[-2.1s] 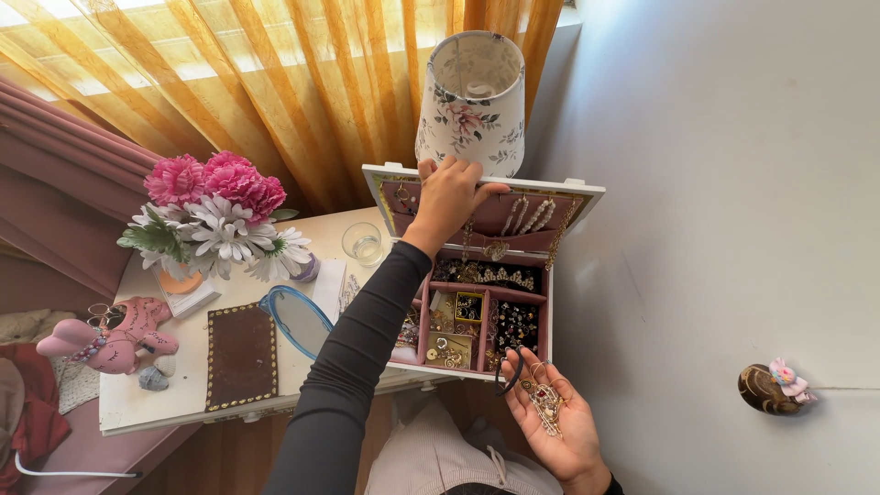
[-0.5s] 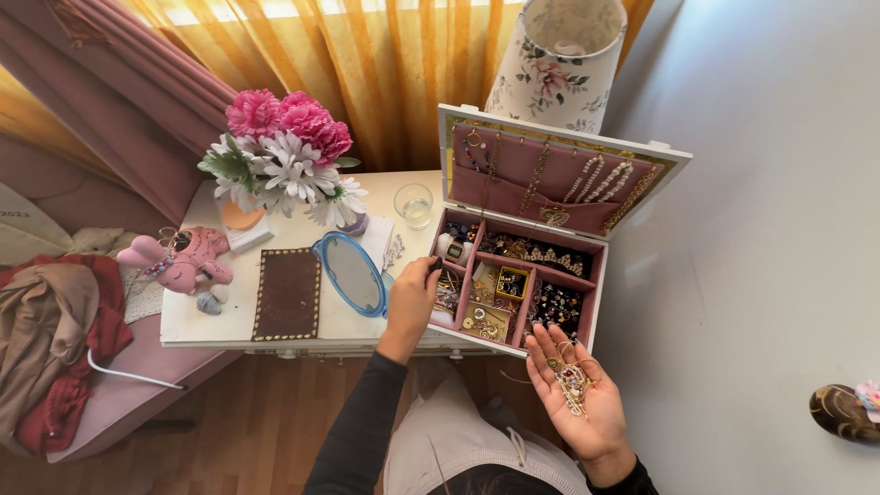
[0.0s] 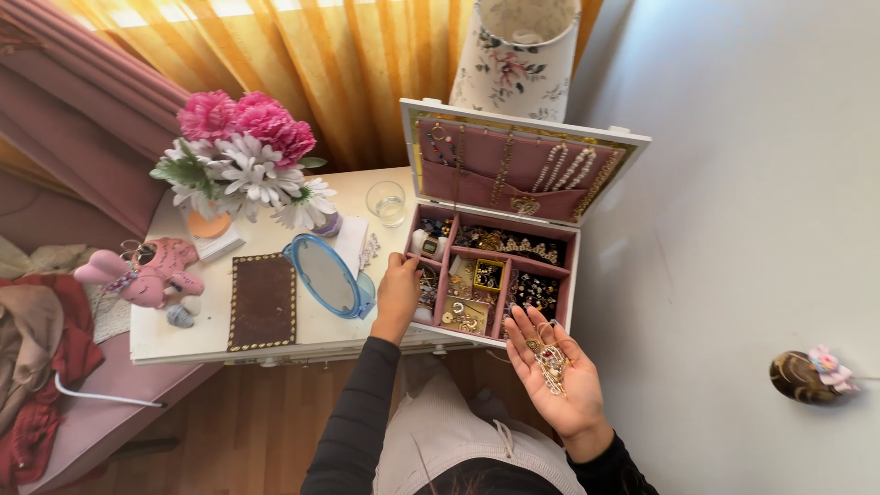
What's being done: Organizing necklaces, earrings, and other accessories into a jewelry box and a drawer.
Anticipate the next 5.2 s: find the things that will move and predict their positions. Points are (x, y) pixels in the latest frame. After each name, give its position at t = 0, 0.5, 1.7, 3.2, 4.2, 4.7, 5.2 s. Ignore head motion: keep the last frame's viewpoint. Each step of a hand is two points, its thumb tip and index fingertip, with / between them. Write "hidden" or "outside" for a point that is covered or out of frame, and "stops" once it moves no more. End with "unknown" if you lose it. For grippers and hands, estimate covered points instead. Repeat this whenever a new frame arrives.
tangled bunch of jewelry: (551, 366) (546, 358) (544, 360) (563, 365) (557, 347) (549, 350) (555, 348)
thin gold chain: hidden hidden (545, 303) (472, 262) (486, 268) hidden hidden
gold bracelet: hidden hidden hidden hidden hidden (557, 319) (556, 282)
left hand: (419, 269)/(418, 261) (530, 346)/(532, 330) (543, 265)/(551, 249) (476, 236)/(475, 235) (482, 257)/(485, 252) (556, 315)/(550, 307) (533, 274)/(535, 276)
right hand: (558, 328)/(533, 311) (555, 322)/(524, 302) (553, 324)/(541, 331) (570, 330)/(563, 338) (572, 312)/(545, 290) (577, 310)/(546, 306) (564, 309)/(538, 304)

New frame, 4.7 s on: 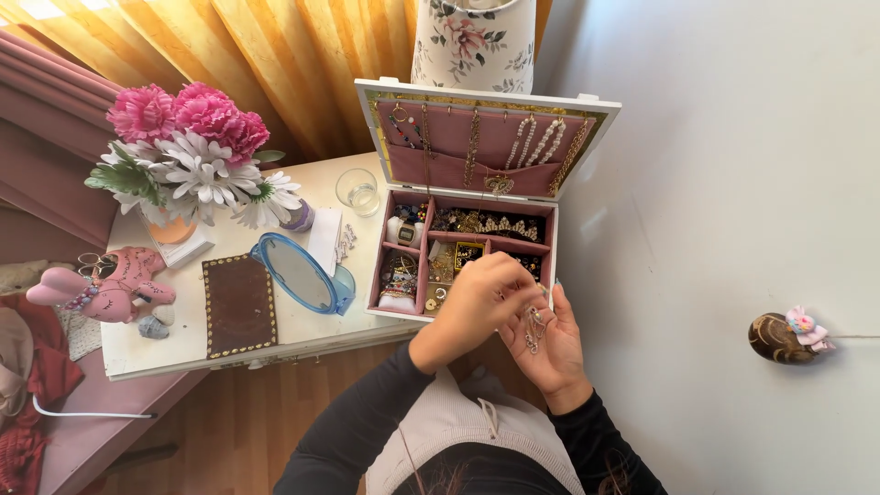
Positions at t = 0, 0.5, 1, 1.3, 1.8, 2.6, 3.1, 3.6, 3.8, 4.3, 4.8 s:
tangled bunch of jewelry: (532, 330) (539, 327) (530, 328) (535, 324) (522, 295) (527, 315) (528, 317) (532, 319) stops
gold bracelet: (538, 298) (534, 262) (530, 287) (490, 284) (472, 183) (457, 134) (459, 143) (452, 164) (450, 171) (452, 146) (453, 147)
left hand: (535, 296)/(529, 288) (508, 257)/(511, 258) (516, 289)/(523, 281) (479, 277)/(487, 260) (476, 172)/(471, 165) (457, 102)/(453, 95) (460, 106)/(458, 104) (451, 146)/(444, 132) (454, 177)/(441, 166) (458, 138)/(453, 136) (462, 156)/(452, 153)
right hand: (558, 287)/(526, 285) (545, 288)/(519, 284) (515, 296)/(508, 290) (527, 285)/(523, 290) (519, 256)/(500, 245) (525, 278)/(506, 268) (522, 279)/(502, 269) (528, 282)/(510, 272) stops

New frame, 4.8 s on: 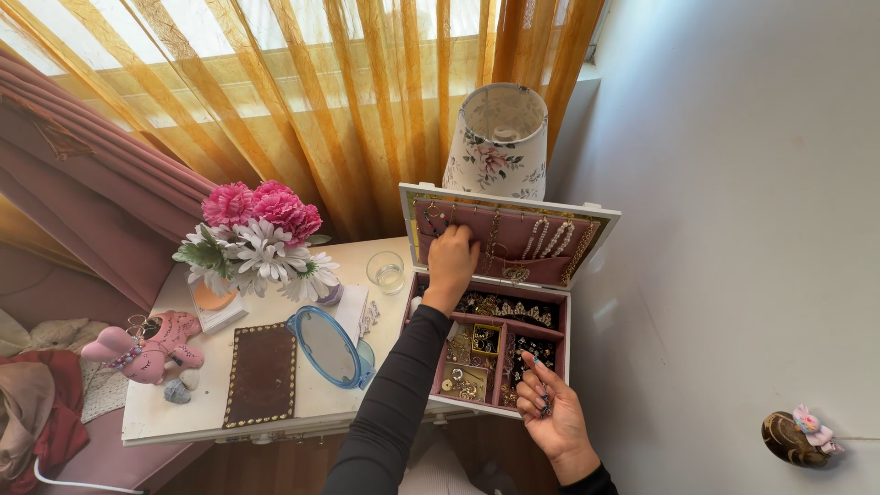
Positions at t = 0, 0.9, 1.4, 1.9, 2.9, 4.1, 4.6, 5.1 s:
gold bracelet: (470, 236) (472, 237) (495, 249) (476, 226) stops
left hand: (478, 243)/(469, 240) (473, 230)/(467, 228) (492, 249)/(491, 241) (473, 217)/(468, 216) (459, 211)/(450, 209) (496, 287)/(494, 285) (474, 300)/(476, 288) (490, 361)/(484, 353)
right hand: (542, 365)/(524, 356) (547, 368)/(529, 358) (543, 371)/(526, 362) (540, 369)/(523, 360) (540, 371)/(522, 360) (537, 344)/(527, 325) (569, 328)/(561, 322) (539, 300)/(533, 296)

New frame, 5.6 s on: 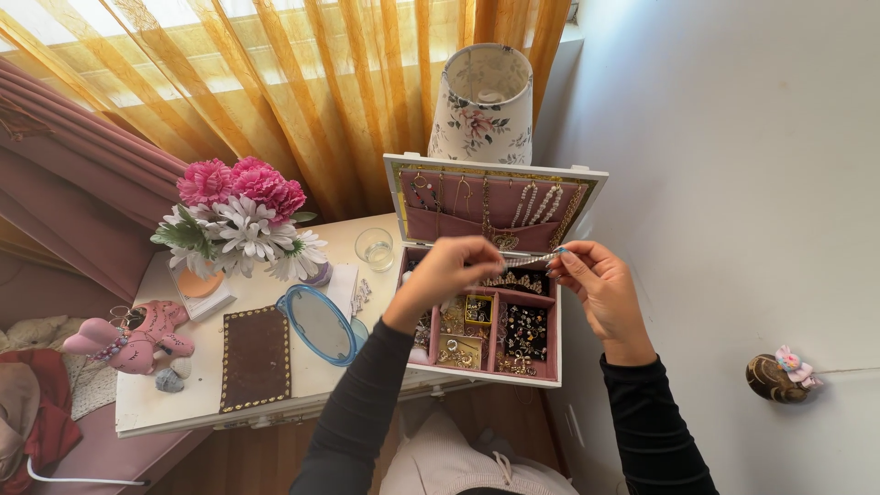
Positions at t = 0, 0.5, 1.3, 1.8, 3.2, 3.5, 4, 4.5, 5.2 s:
white wooden jewelry box: (484, 268) (484, 268) (484, 268) (484, 269) (475, 310) (482, 312) (485, 299) (458, 301) hidden
silver rhinestone bracelet: (531, 261) (515, 201) (505, 199) (504, 204) hidden hidden hidden hidden hidden
left hand: (500, 270)/(500, 262) (513, 172)/(509, 168) (511, 169)/(507, 167) (499, 172)/(496, 163) (448, 352)/(419, 320) (427, 330)/(382, 312) (431, 324)/(389, 305) (332, 426)/(331, 423) outside
right hand: (570, 255)/(561, 251) (532, 212)/(527, 205) (515, 231)/(510, 221) (526, 244)/(519, 233) (540, 384)/(528, 392) (552, 355)/(575, 337) (548, 340)/(548, 325) (459, 342)/(448, 342) outside

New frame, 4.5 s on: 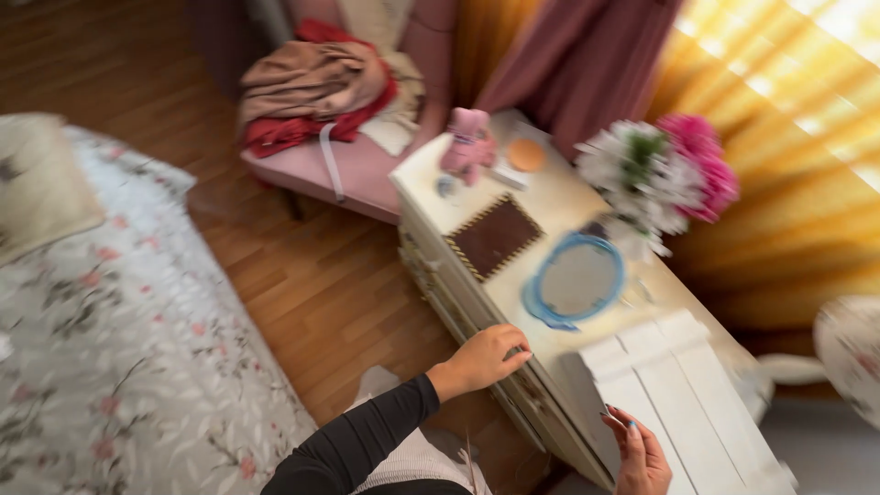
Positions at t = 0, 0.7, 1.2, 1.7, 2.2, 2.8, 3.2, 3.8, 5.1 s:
orange sunscreen bottle: hidden outside outside outside outside outside (4, 246) outside (282, 414)
makeup brush: hidden outside outside outside outside hidden hidden outside (323, 400)
left hand: (527, 357)/(524, 352) (150, 244)/(156, 244) (19, 157)/(25, 159) outside outside outside outside outside (296, 378)/(330, 394)
right hand: (636, 431)/(624, 416) (283, 235)/(276, 238) (161, 111)/(159, 122) (1, 64)/(6, 80) outside outside outside outside (287, 390)/(309, 410)

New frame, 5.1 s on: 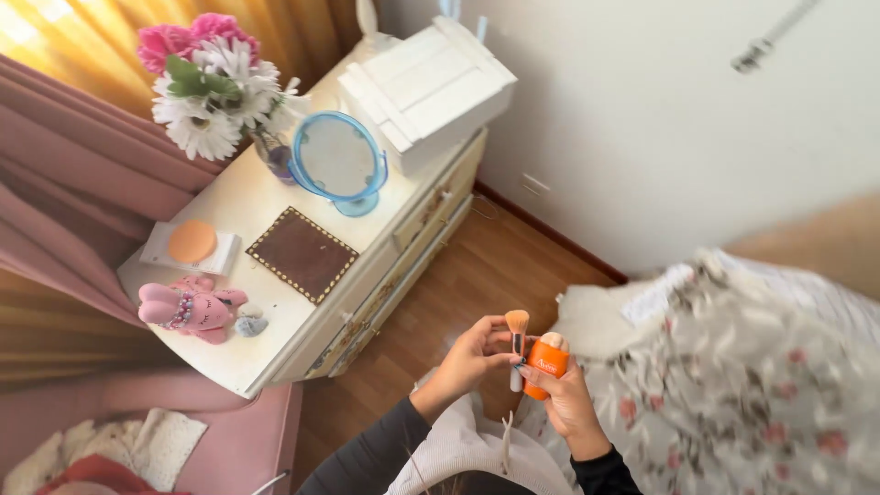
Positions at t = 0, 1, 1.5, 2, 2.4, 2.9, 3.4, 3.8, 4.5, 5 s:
orange sunscreen bottle: (546, 367) (568, 194) (578, 182) (565, 191) (530, 216) (560, 205) (541, 212) (502, 229) (429, 243) (429, 255)
makeup brush: (517, 348) (545, 214) (558, 202) (545, 208) (495, 233) hidden hidden hidden hidden hidden
white dresser drawer: (437, 206) (444, 190) (475, 209) (477, 183) stops
left hand: (516, 359)/(516, 322) (453, 199)/(451, 198) (503, 235)/(506, 241) (522, 220)/(523, 218) (498, 221)/(496, 221) (465, 249)/(451, 229) (505, 207)/(494, 205) (498, 213)/(481, 212) (436, 240)/(428, 231) (456, 283)/(445, 312)
right hand: (527, 368)/(534, 342) (558, 196)/(550, 188) (570, 185)/(564, 178) (557, 193)/(549, 184) (525, 219)/(511, 210) (551, 205)/(539, 200) (538, 203)/(525, 203) (527, 216)/(519, 225) (532, 220)/(523, 230) (527, 202)/(521, 214)

